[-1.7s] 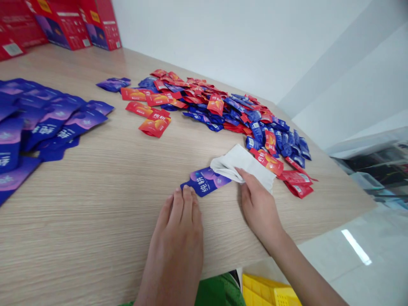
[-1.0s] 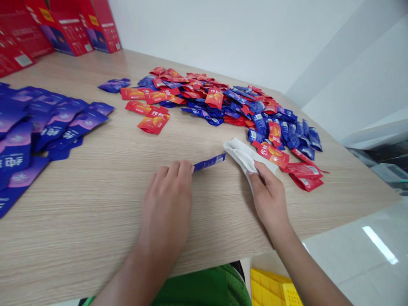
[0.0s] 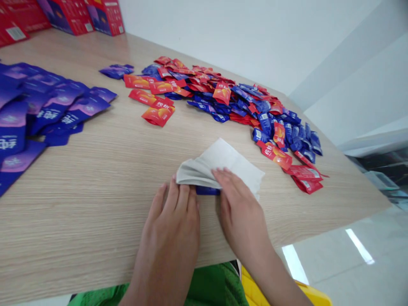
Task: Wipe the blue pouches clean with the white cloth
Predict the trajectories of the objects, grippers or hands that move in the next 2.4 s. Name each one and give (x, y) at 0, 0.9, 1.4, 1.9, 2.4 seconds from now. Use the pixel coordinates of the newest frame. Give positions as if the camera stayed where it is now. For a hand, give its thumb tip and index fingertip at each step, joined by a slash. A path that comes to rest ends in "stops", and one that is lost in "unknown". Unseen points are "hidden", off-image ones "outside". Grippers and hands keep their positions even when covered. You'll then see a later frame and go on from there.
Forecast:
white cloth: (220, 167) (245, 163) (252, 166) stops
blue pouch: (208, 189) (214, 178) stops
left hand: (188, 210)/(194, 184) (190, 209)/(194, 181) (190, 208)/(195, 180) (187, 210)/(193, 182) (192, 202)/(194, 179)
right hand: (225, 192)/(211, 173) (242, 184)/(234, 165) (250, 182)/(241, 166) stops

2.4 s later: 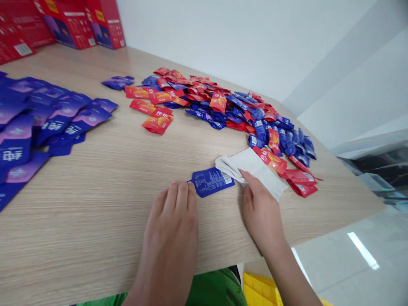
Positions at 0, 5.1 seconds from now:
left hand: (192, 208)/(194, 185) (171, 187)/(184, 186)
right hand: (249, 186)/(240, 170) (301, 152)/(303, 155)

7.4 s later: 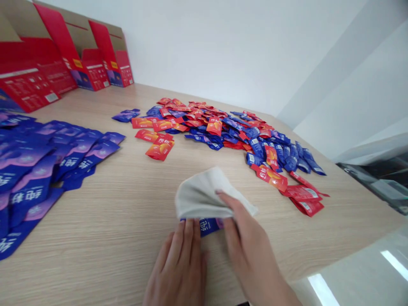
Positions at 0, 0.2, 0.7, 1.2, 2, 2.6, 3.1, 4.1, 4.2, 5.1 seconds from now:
white cloth: (207, 195) (203, 202) (194, 212) (234, 202) (244, 198) (250, 198) (239, 199) (224, 205) (243, 203) (215, 205)
blue pouch: (205, 225) (202, 230) (212, 227) (222, 224) (225, 218) (222, 216) (218, 220) (214, 227) (217, 218) (212, 229)
left hand: (196, 257)/(199, 227) (194, 260)/(196, 231) (192, 266)/(197, 230) (210, 258)/(209, 224) (208, 264)/(212, 226) (206, 267)/(208, 226) stops
right hand: (227, 214)/(215, 194) (216, 229)/(195, 208) (207, 239)/(185, 211) (238, 229)/(224, 204) (254, 222)/(244, 206) (247, 216)/(241, 202) (240, 218)/(234, 202) (223, 227)/(215, 209) (242, 221)/(238, 203) (219, 226)/(208, 209)

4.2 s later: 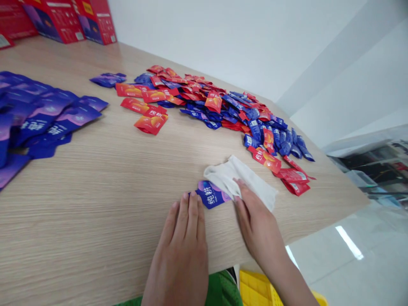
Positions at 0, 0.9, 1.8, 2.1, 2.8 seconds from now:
white cloth: (239, 181) (211, 181) (241, 176) (246, 177) (241, 178)
blue pouch: (212, 195) (206, 205) (214, 192) stops
right hand: (236, 198)/(232, 182) (214, 202)/(203, 186) (236, 194)/(233, 176) (236, 192)/(235, 175) (233, 197)/(228, 175)

